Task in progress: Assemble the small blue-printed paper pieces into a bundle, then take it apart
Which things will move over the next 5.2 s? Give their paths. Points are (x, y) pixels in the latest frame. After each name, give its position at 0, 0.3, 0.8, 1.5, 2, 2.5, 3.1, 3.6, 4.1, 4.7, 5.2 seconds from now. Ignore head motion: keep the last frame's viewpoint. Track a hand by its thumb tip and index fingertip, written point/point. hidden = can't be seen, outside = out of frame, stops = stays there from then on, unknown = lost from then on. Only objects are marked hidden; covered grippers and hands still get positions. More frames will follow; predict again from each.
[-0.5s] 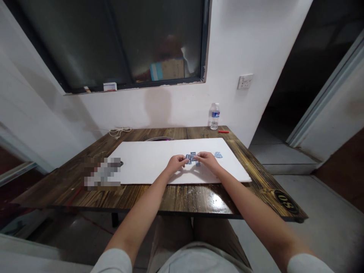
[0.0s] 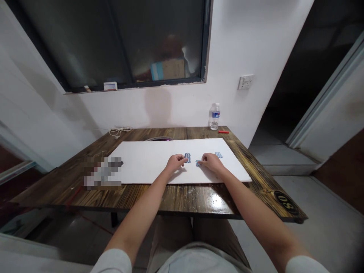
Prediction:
small blue-printed paper piece: hidden hidden hidden hidden hidden hidden (194, 157) (200, 162) hidden hidden hidden
small blue-printed paper piece: hidden hidden hidden hidden hidden hidden hidden hidden (192, 159) (201, 161) hidden
right hand: (198, 162)/(203, 163) (191, 163)/(195, 162) (191, 162)/(195, 164) (191, 162)/(197, 164) (195, 158)/(197, 155) (192, 161)/(196, 163) (195, 157)/(198, 161) (199, 153)/(203, 160) (192, 161)/(195, 163) (198, 153)/(200, 156) (190, 164)/(195, 163)

